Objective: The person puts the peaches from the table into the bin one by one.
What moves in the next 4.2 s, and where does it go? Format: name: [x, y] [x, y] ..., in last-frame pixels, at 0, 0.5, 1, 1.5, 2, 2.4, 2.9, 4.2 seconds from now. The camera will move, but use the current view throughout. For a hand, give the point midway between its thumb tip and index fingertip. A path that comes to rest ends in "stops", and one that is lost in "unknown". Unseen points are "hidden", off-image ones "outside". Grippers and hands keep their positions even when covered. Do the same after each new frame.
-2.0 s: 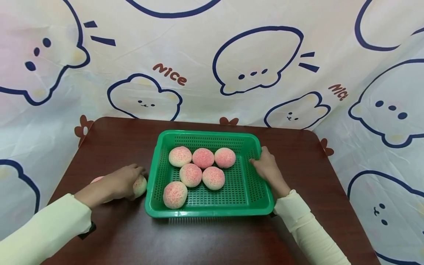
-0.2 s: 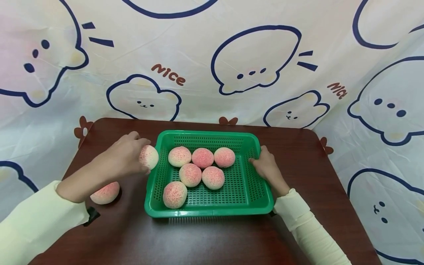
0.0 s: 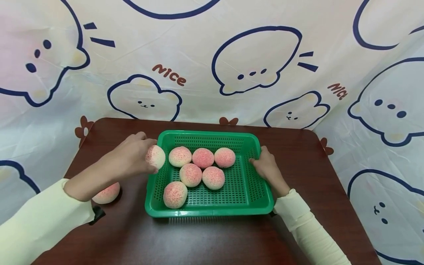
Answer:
pink and cream peach: [154, 158] [172, 163] [191, 171] [200, 185] [202, 191] [203, 194] stops
left hand: [153, 158] [171, 164] [187, 172] [198, 187] [201, 193] [200, 198] [199, 203] [194, 199]

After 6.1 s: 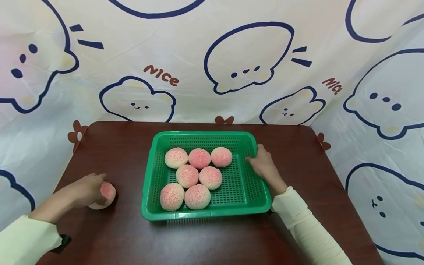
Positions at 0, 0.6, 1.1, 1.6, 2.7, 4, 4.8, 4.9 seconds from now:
pink and cream peach: [103, 195] [103, 195] [104, 183] [116, 168] [168, 158] [213, 173] [223, 188] [224, 189]
left hand: [103, 187] [103, 189] [104, 179] [119, 163] [173, 155] [213, 170] [223, 190] [223, 191]

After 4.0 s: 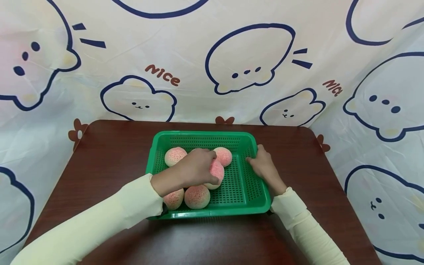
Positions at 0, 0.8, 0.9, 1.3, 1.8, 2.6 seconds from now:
pink and cream peach: [213, 173] [223, 188] [223, 189] [224, 198] [224, 202] hidden
left hand: [213, 170] [222, 189] [223, 191] [228, 200] [229, 203] [228, 206]

